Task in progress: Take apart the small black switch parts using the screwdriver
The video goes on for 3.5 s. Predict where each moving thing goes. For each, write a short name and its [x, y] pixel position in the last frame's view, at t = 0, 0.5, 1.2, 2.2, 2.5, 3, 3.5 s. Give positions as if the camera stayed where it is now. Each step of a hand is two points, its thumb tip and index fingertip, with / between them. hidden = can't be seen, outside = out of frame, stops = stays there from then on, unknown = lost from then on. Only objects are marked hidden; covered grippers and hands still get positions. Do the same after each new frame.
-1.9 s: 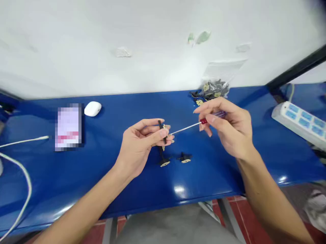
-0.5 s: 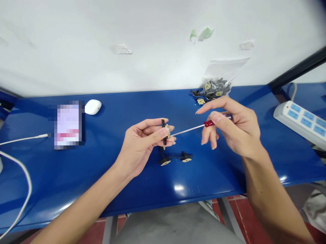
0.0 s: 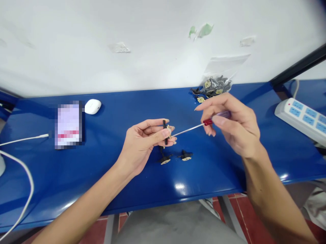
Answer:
red and purple handled screwdriver: [202, 124] [201, 124] [196, 124] [187, 120] [188, 121] [189, 120] [197, 116]
black switch part with brass plate: [166, 132] [164, 129] [160, 127] [154, 123] [156, 126] [154, 122] [157, 119]
left hand: [174, 129]/[169, 122] [171, 125]/[165, 119] [167, 124]/[161, 118] [160, 122]/[154, 116] [164, 123]/[158, 117] [162, 124]/[153, 114] [164, 120]/[159, 107]
right hand: [211, 115]/[201, 112] [205, 113]/[193, 114] [200, 114]/[191, 115] [190, 115]/[182, 112] [190, 110]/[182, 111] [193, 113]/[187, 111] [199, 109]/[194, 104]

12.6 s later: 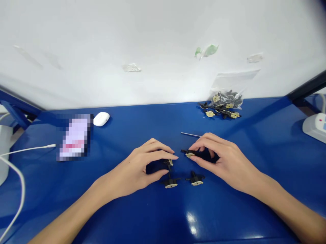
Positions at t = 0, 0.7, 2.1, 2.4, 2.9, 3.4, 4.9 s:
left hand: [166, 169]/[180, 161] [169, 164]/[173, 158] [170, 166]/[180, 150] [168, 164]/[173, 157] [167, 162]/[175, 151] [169, 162]/[177, 155] [169, 162]/[177, 154]

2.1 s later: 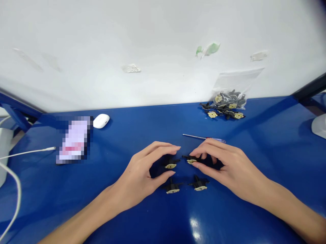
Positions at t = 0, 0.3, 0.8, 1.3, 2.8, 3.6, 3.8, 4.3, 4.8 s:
black switch part with brass plate: [172, 188] [172, 188] [172, 188] [172, 188] [172, 188] [172, 188] [172, 188] [171, 180] [173, 178]
black switch part with brass plate: [199, 185] [199, 185] [199, 185] [199, 185] [199, 185] [199, 185] [199, 185] [194, 179] [190, 177]
left hand: [171, 169]/[181, 152] [169, 167]/[174, 160] [169, 166]/[177, 154] [170, 165]/[179, 158] [171, 165]/[178, 157] [176, 197]/[174, 177] [177, 200]/[179, 183] [170, 181]/[184, 174] [173, 179]/[178, 175]
right hand: [194, 161]/[192, 160] [196, 160]/[193, 159] [195, 161]/[191, 159] [196, 161]/[197, 161] [194, 161]/[193, 161] [204, 182]/[201, 176] [204, 194]/[194, 182] [197, 181]/[191, 178] [193, 179]/[191, 176]

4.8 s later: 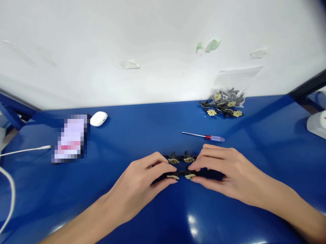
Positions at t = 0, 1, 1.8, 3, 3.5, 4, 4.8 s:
black switch part with brass plate: [188, 158] [188, 158] [189, 151] stops
black switch part with brass plate: [173, 176] [171, 177] [171, 177] [171, 182] stops
black switch part with brass plate: [190, 175] [193, 176] [193, 176] [196, 179] stops
left hand: [173, 177]/[178, 172] [165, 159]/[173, 154] [169, 158]/[173, 149] [173, 184]/[176, 170] [175, 182]/[176, 167] [173, 176]/[176, 165] [170, 172]/[176, 163]
right hand: [193, 176]/[191, 173] [197, 160]/[193, 154] [194, 154]/[188, 149] [197, 179]/[192, 171] [198, 157]/[191, 147] stops

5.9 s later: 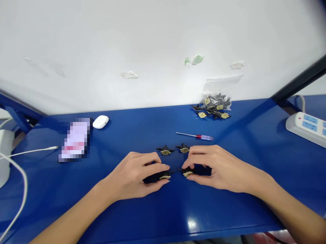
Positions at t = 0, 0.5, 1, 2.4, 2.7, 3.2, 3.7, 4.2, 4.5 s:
left hand: [167, 176]/[170, 171] [166, 179]/[171, 173] [164, 176]/[173, 173] [165, 176]/[173, 172] [166, 175]/[174, 171] [166, 176]/[167, 172] [167, 175]/[169, 172] [167, 176]/[168, 172] [170, 181]/[166, 164]
right hand: [187, 175]/[183, 173] [187, 178]/[184, 175] [186, 178]/[184, 173] [188, 178]/[181, 170] [189, 179]/[182, 171] [188, 177]/[182, 167] [189, 175]/[189, 174] [188, 173]/[187, 173] [188, 175]/[186, 171]

